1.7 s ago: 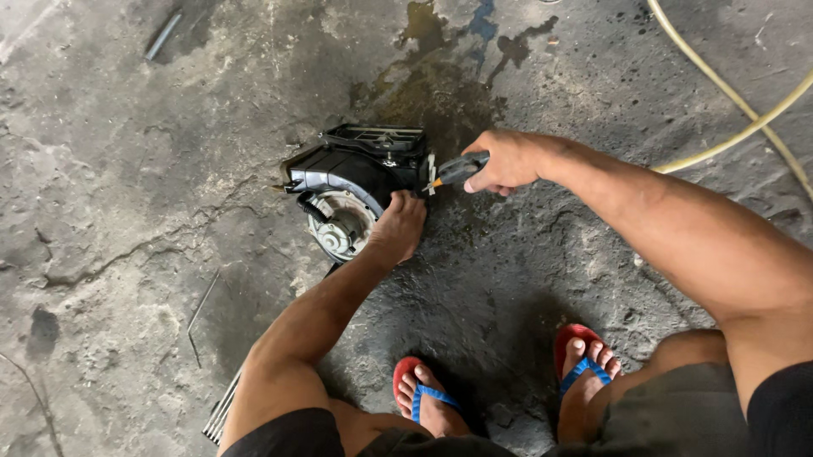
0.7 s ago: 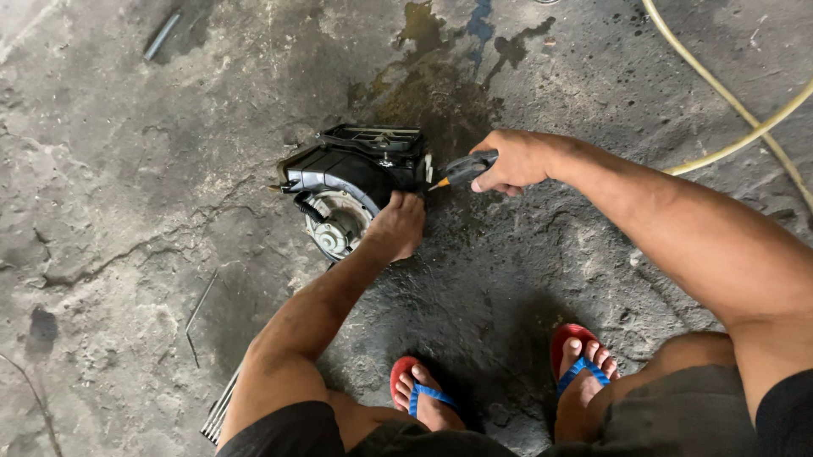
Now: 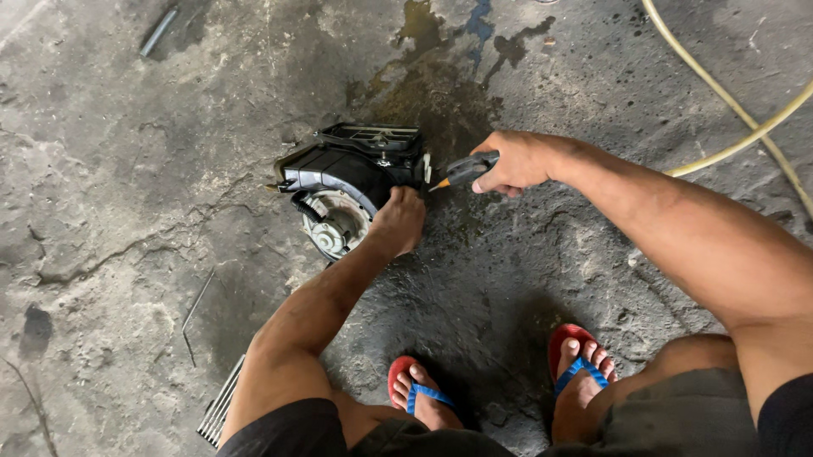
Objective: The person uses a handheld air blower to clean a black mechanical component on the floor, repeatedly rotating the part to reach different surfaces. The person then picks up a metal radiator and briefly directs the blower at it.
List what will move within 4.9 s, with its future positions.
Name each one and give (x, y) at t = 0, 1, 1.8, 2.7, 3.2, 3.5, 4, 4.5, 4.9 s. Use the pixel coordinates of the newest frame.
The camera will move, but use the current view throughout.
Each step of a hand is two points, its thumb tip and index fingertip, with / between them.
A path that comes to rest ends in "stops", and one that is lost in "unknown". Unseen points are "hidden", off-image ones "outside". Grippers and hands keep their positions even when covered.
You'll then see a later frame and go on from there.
air blow gun with orange tip and hose: (467, 169) (465, 171) (484, 156) (465, 169) (468, 167) (469, 164) (465, 167) stops
left hand: (411, 229)/(409, 211) (411, 231)/(408, 207) (414, 234)/(411, 203) (420, 234)/(416, 212) (418, 229)/(414, 201) (417, 235)/(411, 217) (419, 238)/(418, 217) (420, 237)/(416, 221) (415, 264)/(414, 242)
right hand: (478, 190)/(479, 183) (474, 188)/(477, 180) (489, 176)/(488, 163) (470, 187)/(476, 184) (474, 186)/(485, 185) (475, 184)/(486, 183) (473, 185)/(483, 184) (472, 188)/(483, 186) (471, 191)/(484, 192)

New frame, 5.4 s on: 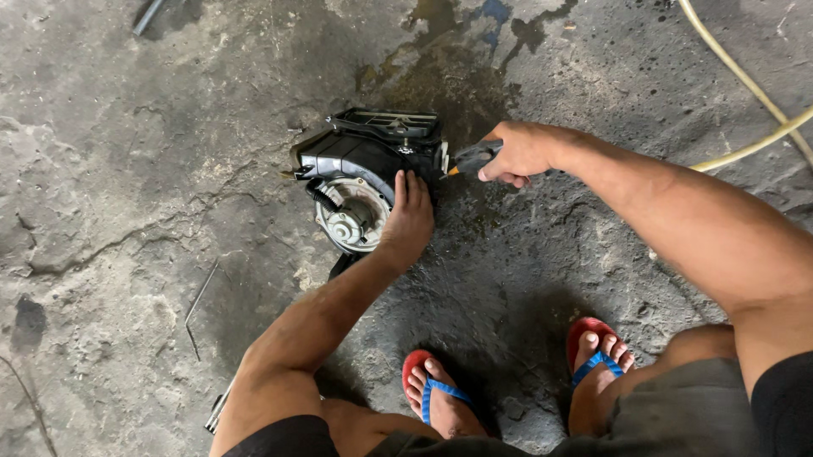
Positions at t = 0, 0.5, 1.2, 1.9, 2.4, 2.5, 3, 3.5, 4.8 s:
air blow gun with orange tip and hose: (478, 159) (483, 153) (491, 140) (471, 155) (474, 154) (476, 156) (480, 154) (474, 155) (462, 168)
left hand: (422, 222)/(421, 189) (431, 215)/(430, 185) (421, 234)/(423, 203) stops
right hand: (483, 177)/(495, 177) (488, 171)/(499, 171) (500, 161)/(499, 149) (479, 174)/(489, 174) (482, 173)/(494, 174) (482, 175)/(494, 174) (486, 174)/(496, 174) (483, 175)/(496, 174) (467, 188)/(465, 171)

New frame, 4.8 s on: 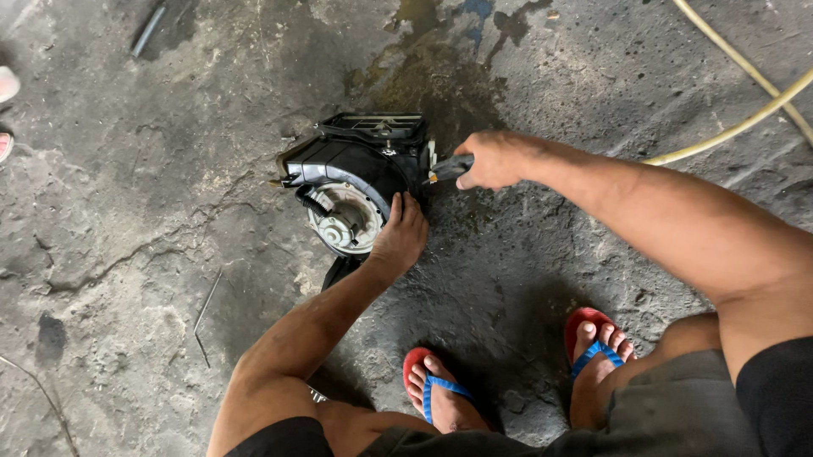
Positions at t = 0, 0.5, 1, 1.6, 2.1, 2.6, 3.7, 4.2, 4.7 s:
air blow gun with orange tip and hose: (452, 168) (458, 160) (472, 127) (469, 132) (448, 134) (451, 134) (451, 134) (458, 131) (484, 114)
left hand: (415, 239)/(415, 210) (419, 229)/(418, 199) (408, 216)/(405, 180) (411, 187)/(389, 152) (400, 190)/(386, 166) (400, 195)/(386, 171) (401, 197)/(387, 170) (403, 190)/(390, 168) (396, 181)/(379, 156)
right hand: (458, 187)/(456, 171) (464, 179)/(463, 165) (478, 150)/(481, 139) (469, 151)/(476, 124) (450, 151)/(461, 148) (453, 155)/(461, 150) (454, 155)/(468, 151) (460, 152)/(471, 146) (480, 140)/(492, 138)

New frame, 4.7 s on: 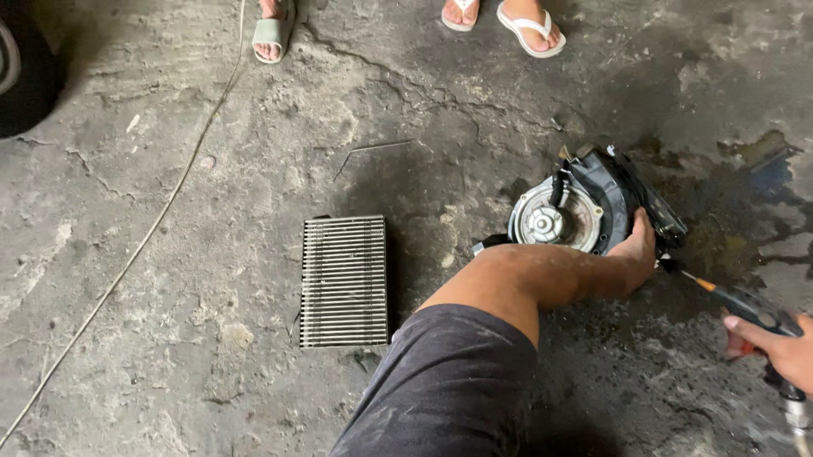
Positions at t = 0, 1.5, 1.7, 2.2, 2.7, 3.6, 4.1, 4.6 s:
black blower motor housing: (593, 212) (607, 238) (604, 239) (692, 195) (691, 211) (692, 227) (684, 229) (654, 226)
air blow gun with orange tip and hose: (755, 311) (806, 312) outside outside outside outside outside outside
left hand: (628, 262)/(642, 233) (636, 179)/(609, 158) (632, 184)/(608, 164) (699, 172)/(709, 166) (639, 256)/(677, 228) (678, 263)/(719, 239) (684, 218)/(690, 191) (561, 210)/(558, 168)
right hand: (722, 319)/(727, 329) (778, 320)/(782, 332) (789, 317)/(793, 331) outside outside outside outside outside

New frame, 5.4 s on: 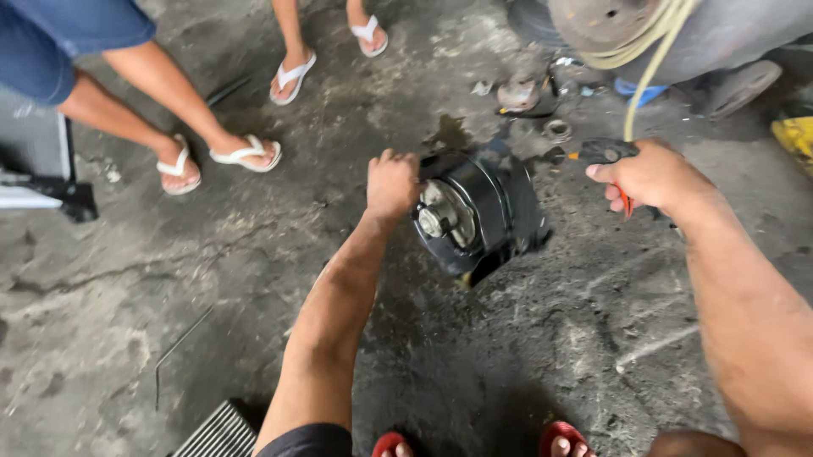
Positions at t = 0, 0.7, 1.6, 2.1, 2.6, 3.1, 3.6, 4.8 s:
black blower motor housing: (479, 212) (513, 195) (525, 200) (525, 204) (498, 201) (482, 205) stops
air blow gun with orange tip and hose: (607, 152) (692, 147) (652, 145) (630, 148) (618, 160) (558, 157) (573, 159) (589, 187)
left hand: (425, 187)/(415, 164) (508, 154)/(479, 95) (515, 154)/(533, 114) (510, 155)/(518, 119) (466, 152)/(472, 119) (452, 164)/(464, 138) (430, 168)/(444, 140) (451, 190)/(452, 125)
right hand: (592, 172)/(604, 180) (664, 166)/(674, 176) (629, 168)/(655, 182) (611, 170)/(630, 180) (606, 179)/(621, 186) (550, 173)/(562, 176) (561, 177)/(571, 184) (580, 199)/(599, 210)

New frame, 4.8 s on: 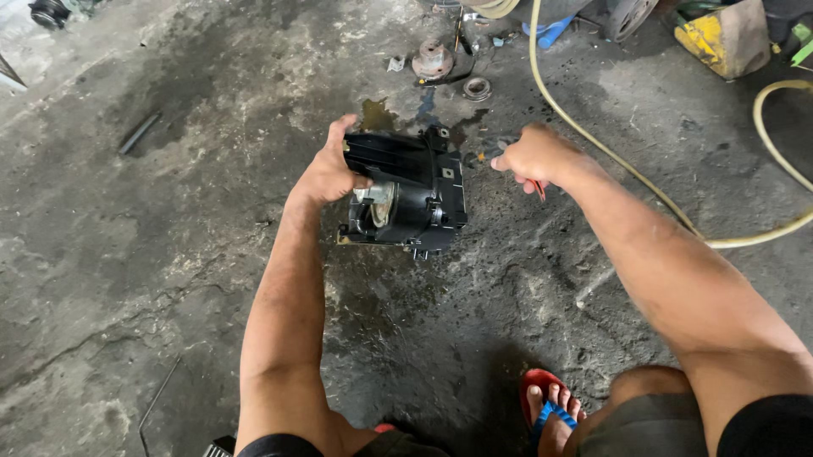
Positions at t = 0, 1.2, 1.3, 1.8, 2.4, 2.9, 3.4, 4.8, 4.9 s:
black blower motor housing: (404, 193) (411, 185) (409, 183) (411, 182) (409, 181) (411, 183) (412, 183) (406, 176) (406, 178)
air blow gun with orange tip and hose: (500, 150) (491, 138) (490, 140) (484, 152) (480, 158) (494, 159) (473, 154) (510, 152) (516, 136)
left hand: (371, 184)/(353, 119) (384, 143)/(332, 130) (382, 140)/(329, 129) (377, 134)/(323, 139) (365, 132)/(311, 146) (366, 136)/(313, 150) (374, 133)/(318, 144) (371, 109)/(364, 101) (373, 96)/(372, 102)
right hand: (495, 164)/(515, 170) (485, 160)/(500, 154) (485, 162)/(501, 159) (480, 170)/(497, 171) (480, 182)/(496, 181) (493, 177)/(513, 174) (473, 183)/(487, 179) (504, 167)/(518, 164) (507, 163)/(521, 158)

